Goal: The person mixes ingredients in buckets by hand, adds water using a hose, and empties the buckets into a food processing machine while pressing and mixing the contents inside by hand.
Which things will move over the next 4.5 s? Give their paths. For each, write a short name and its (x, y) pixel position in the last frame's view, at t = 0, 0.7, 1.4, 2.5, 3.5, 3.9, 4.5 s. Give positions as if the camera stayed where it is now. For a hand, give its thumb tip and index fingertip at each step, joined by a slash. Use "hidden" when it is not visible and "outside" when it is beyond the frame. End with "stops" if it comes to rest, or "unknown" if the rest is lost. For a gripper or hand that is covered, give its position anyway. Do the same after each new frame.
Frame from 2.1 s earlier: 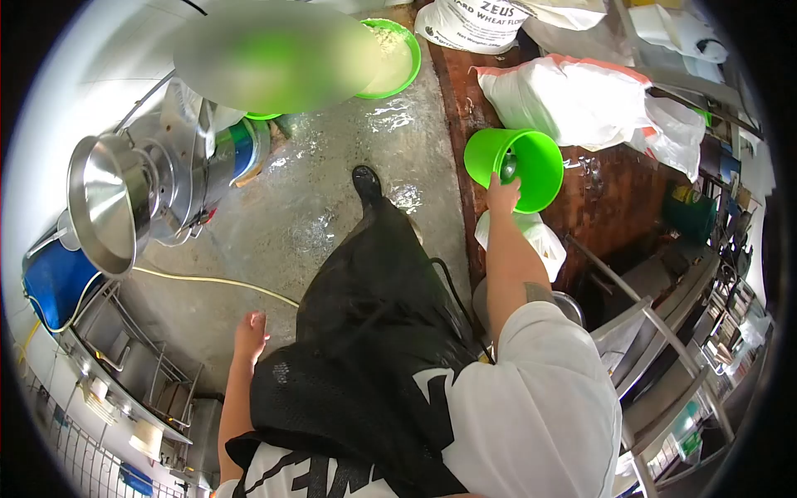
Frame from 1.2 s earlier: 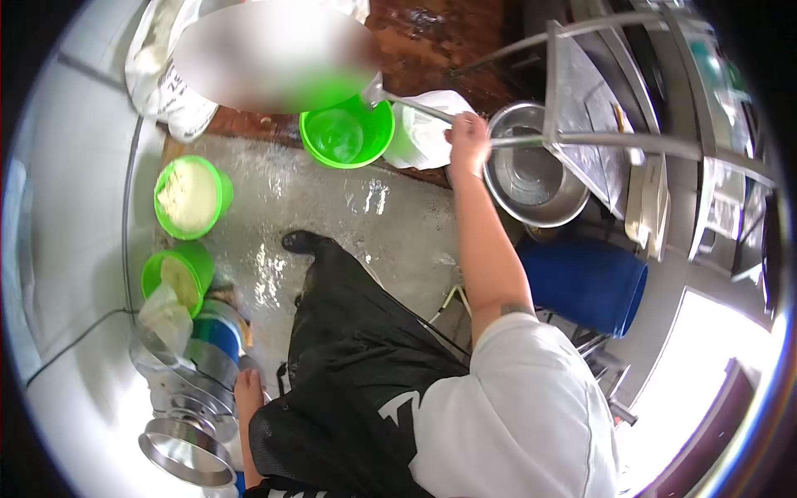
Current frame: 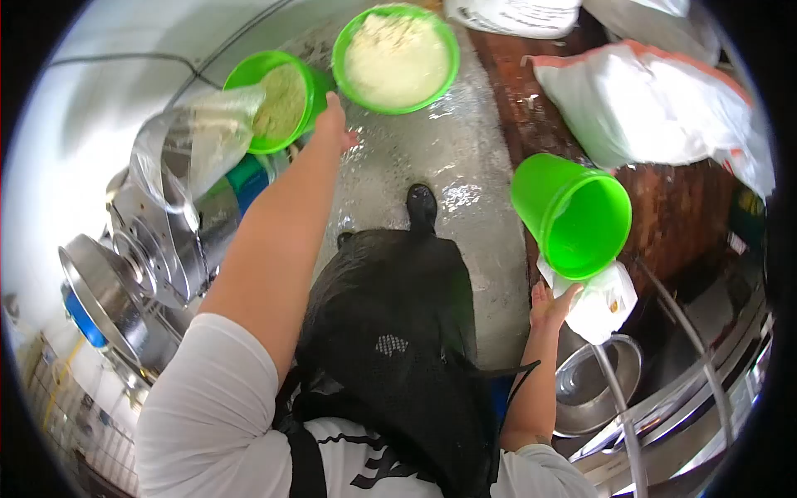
green plastic bucket: (573, 217) (500, 196) (256, 192) (178, 233) stops
green plastic bucket with pulp: (276, 101) (308, 136) (326, 239) (312, 231) (283, 260) stops
left hand: (331, 95)/(330, 116) (309, 179)/(313, 172) (307, 267)/(301, 262) (286, 244)/(287, 244) (212, 310)/(221, 313) (132, 284)/(135, 275) (130, 292)/(132, 274)
right hand: (582, 286)/(555, 286) (535, 245)/(545, 230) (326, 157)/(345, 140) (314, 226)/(309, 197) (294, 241)/(302, 235) (134, 279)/(130, 259) (132, 294)/(120, 274)

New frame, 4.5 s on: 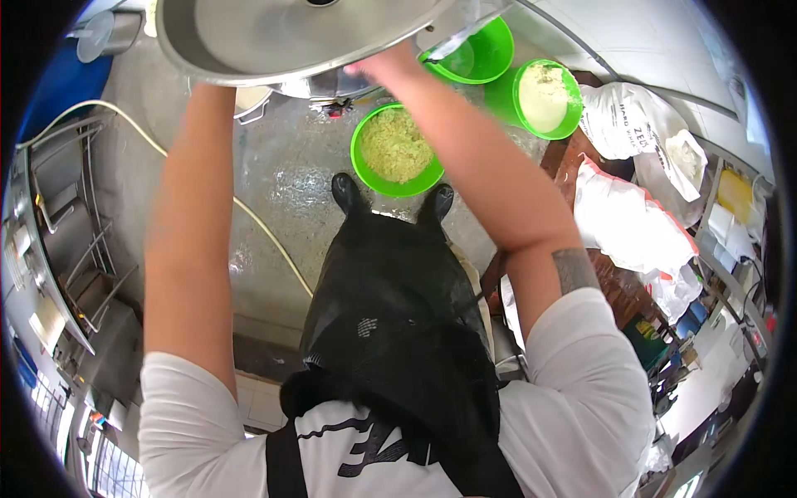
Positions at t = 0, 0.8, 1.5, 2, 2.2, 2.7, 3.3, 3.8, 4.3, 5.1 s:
green plastic bucket with pulp: (397, 149) (397, 149) (397, 149) (397, 149) (397, 149) (411, 157) (214, 249) hidden hidden hidden
left hand: (246, 15)/(261, 4) (293, 24)/(310, 19) (309, 31)/(313, 26) (327, 46)/(334, 51) (382, 139)/(371, 146) (368, 157)/(361, 149) (169, 271)/(160, 266) unknown
right hand: (322, 11)/outside (340, 15)/outside (344, 13)/outside (375, 18)/outside (451, 112)/(455, 109) (462, 223)/(464, 222) (528, 265)/(530, 266) unknown

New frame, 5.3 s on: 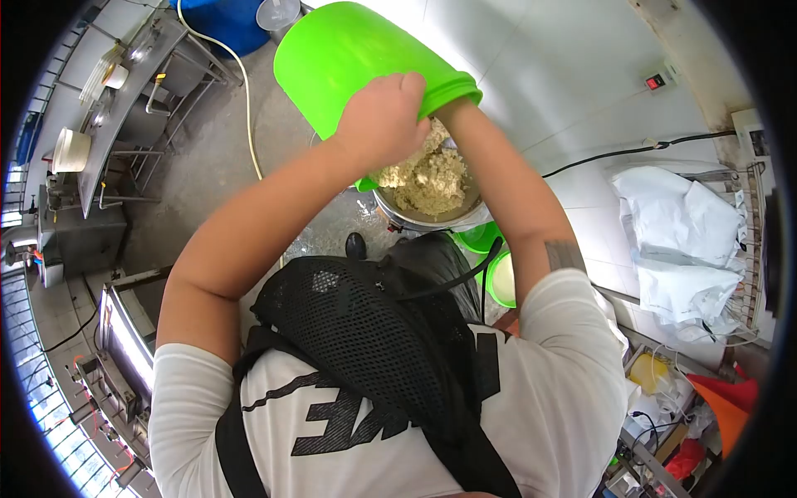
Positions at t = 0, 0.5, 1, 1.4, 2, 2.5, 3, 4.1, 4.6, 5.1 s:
green plastic bucket with pulp: (367, 80) (372, 80) (370, 77) (367, 85) (337, 107) (289, 252) (308, 251) hidden hidden hidden
left hand: (422, 118)/(410, 91) (408, 87)/(394, 66) (428, 111)/(413, 88) (397, 71)/(379, 54) (274, 107)/(257, 103) (256, 271)/(248, 273) (288, 278)/(284, 283) (418, 471)/(417, 462) (421, 491)/(432, 486) outside
right hand: (382, 109)/(382, 79) (377, 129)/(374, 113) (375, 131)/(373, 102) (395, 152)/(395, 135) (411, 176)/(425, 147) (435, 180)/(449, 178) (414, 367)/(414, 364) (354, 492)/(350, 482) (351, 410)/(359, 398) (340, 381)/(350, 370)

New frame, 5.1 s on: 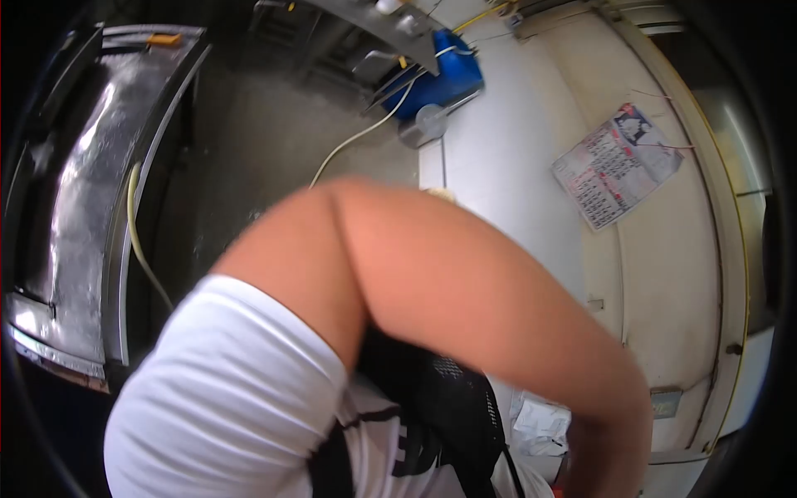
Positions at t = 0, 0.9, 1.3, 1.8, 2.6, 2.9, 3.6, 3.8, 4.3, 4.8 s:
pale yellow water hose: (342, 147) (342, 147) (342, 147) (266, 256) (285, 263) (274, 255) (270, 247) (273, 246) (298, 216) (325, 202)
left hand: outside (398, 320)/(391, 322) (221, 198)/(208, 185) (143, 203)/(143, 209) (365, 298)/(355, 304) (333, 273)/(322, 277) (327, 258)/(317, 258) (337, 253)/(327, 254) (312, 251)/(301, 252) (346, 277)/(329, 278)
right hand: (423, 373)/(426, 370) (376, 345)/(380, 340) (375, 355)/(380, 350) (368, 349)/(371, 350) (353, 261)/(353, 261) (341, 264)/(336, 269) (336, 289)/(340, 289) (335, 291)/(339, 291) (334, 276)/(337, 275) (359, 283)/(360, 281)

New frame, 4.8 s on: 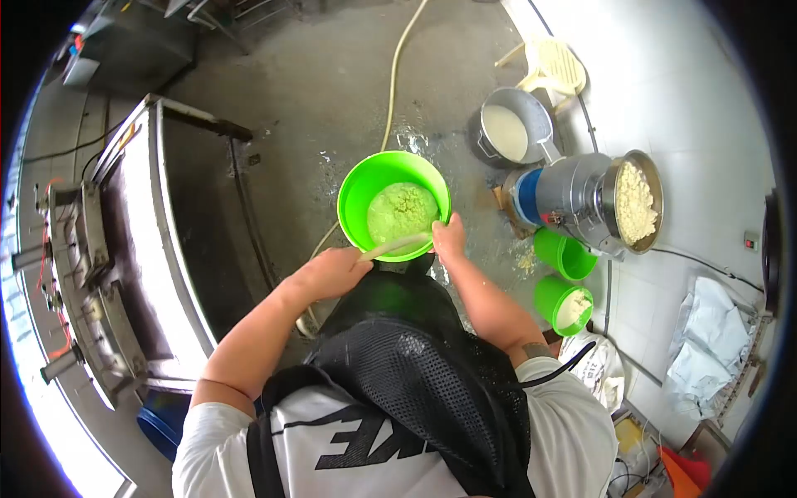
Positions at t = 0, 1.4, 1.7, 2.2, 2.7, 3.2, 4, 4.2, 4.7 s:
green plastic bucket with pulp: (394, 207) (536, 203) (627, 173) (677, 151) (687, 142) (691, 154) stops
pale yellow water hose: (390, 118) (584, 154) stops
left hand: (364, 259)/(350, 263) (389, 148)/(379, 157) (660, 145)/(638, 126) (713, 149)/(706, 130) (716, 162)/(713, 148) (715, 187)/(716, 174) (715, 194)/(716, 181) (713, 198)/(714, 185) (714, 214)/(715, 197)
right hand: (437, 223)/(441, 216) (572, 262)/(571, 249) (643, 240)/(632, 228) (645, 203)/(656, 198) (635, 196)/(632, 193) (639, 216)/(637, 200) (610, 209)/(609, 208) (617, 213)/(615, 212) (634, 233)/(646, 207)

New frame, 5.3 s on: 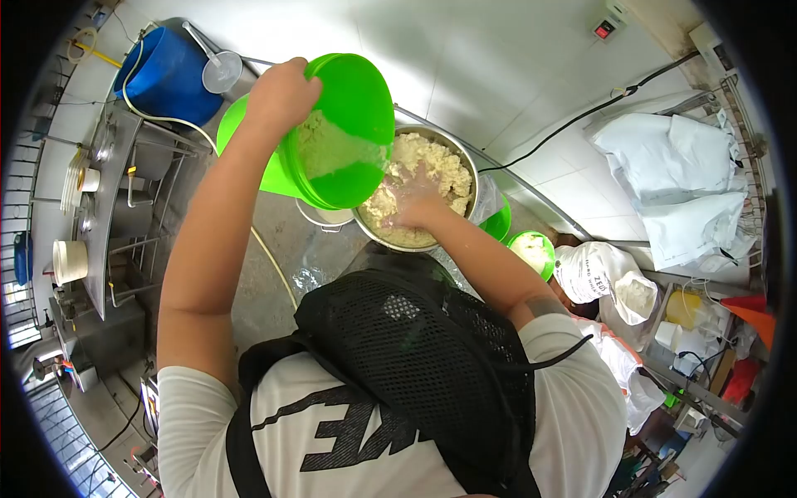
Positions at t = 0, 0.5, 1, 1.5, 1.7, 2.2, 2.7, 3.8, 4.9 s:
green plastic bucket with pulp: (314, 132) (315, 139) (329, 142) (338, 142) (343, 139) (371, 138) (384, 150) (302, 145) (317, 155)
left hand: (315, 78)/(302, 73) (348, 102)/(327, 92) (361, 116)/(341, 90) (361, 111)/(341, 85) (378, 116)/(355, 88) (431, 142)/(408, 106) (436, 165)/(427, 126) (312, 104)/(296, 91) (387, 197)/(390, 148)
right hand: (393, 222)/(390, 173) (396, 210)/(402, 195) (387, 206)/(387, 151) (414, 214)/(412, 185) (406, 191)/(415, 159) (406, 209)/(410, 185) (348, 161)/(346, 135) (395, 206)/(394, 174) (335, 175)/(340, 157)

